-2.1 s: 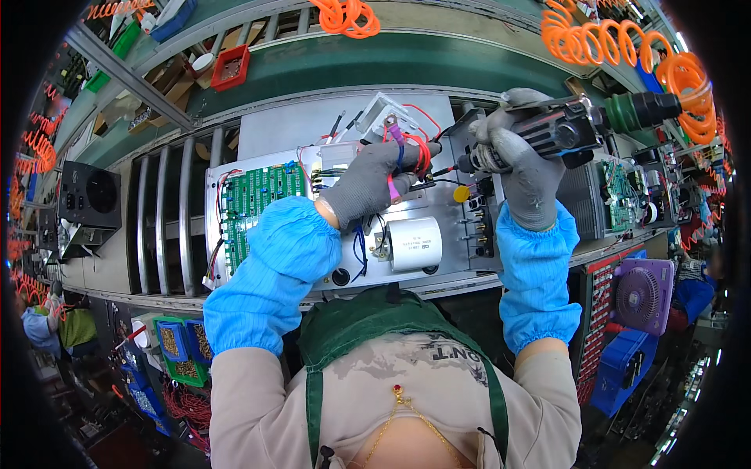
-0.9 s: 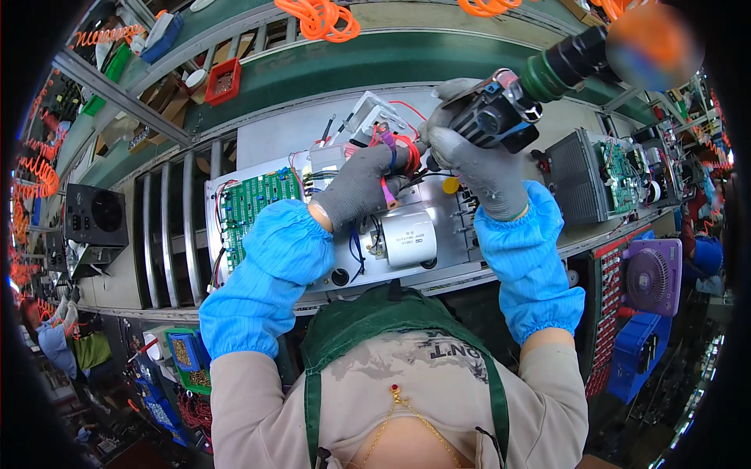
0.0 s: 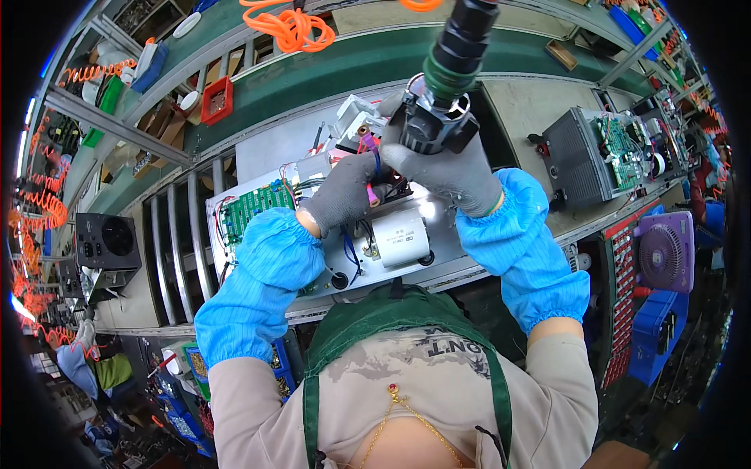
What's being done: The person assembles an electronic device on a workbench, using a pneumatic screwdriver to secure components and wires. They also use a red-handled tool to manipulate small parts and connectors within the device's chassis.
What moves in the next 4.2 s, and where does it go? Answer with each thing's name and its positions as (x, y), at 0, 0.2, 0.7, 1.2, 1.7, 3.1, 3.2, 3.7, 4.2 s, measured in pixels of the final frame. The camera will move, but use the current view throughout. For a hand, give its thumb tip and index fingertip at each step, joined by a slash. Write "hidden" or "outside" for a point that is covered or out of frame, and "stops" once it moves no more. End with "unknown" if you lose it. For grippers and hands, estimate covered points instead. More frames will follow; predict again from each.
black and green pneumatic screwdriver: (432, 115) (423, 116) (423, 117) (434, 115) (440, 116) (436, 110) (477, 85) (419, 46) (402, 128)
bundle of red and blue wires with pink sleeves: (372, 152) (372, 150) (370, 151) (377, 155) (377, 154) (379, 154) (374, 156) (344, 158) (344, 158)
left hand: (380, 189)/(393, 173) (384, 192)/(395, 172) (384, 192)/(396, 172) (391, 202)/(387, 182) (391, 200)/(384, 185) (387, 201)/(389, 170) (368, 210)/(379, 168) (375, 265)/(383, 238) (375, 258)/(375, 228)
right hand: (390, 153)/(388, 113) (387, 157)/(387, 115) (387, 158)/(387, 125) (393, 157)/(387, 120) (395, 159)/(391, 124) (397, 147)/(398, 107) (421, 120)/(419, 73) (353, 81)/(356, 20) (354, 180)/(348, 139)

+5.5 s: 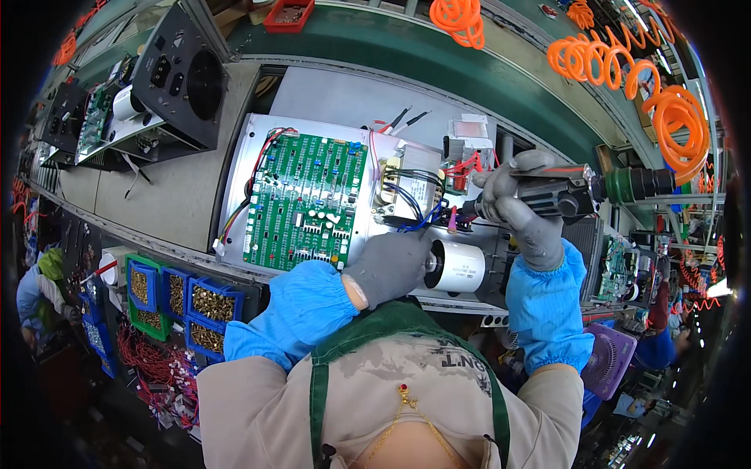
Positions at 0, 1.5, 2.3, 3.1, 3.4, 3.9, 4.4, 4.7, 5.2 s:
black and green pneumatic screwdriver: (557, 193) (527, 219) (532, 211) (535, 213) (533, 218) (577, 224) (570, 237) (557, 241) (556, 230)
right hand: (502, 208)/(514, 165) (467, 240)/(478, 210) (474, 234)/(491, 203) (473, 233)/(487, 200) (480, 237)/(494, 196) (534, 219)/(552, 183) (519, 239)/(539, 211) (510, 249)/(527, 226) (528, 233)/(539, 200)

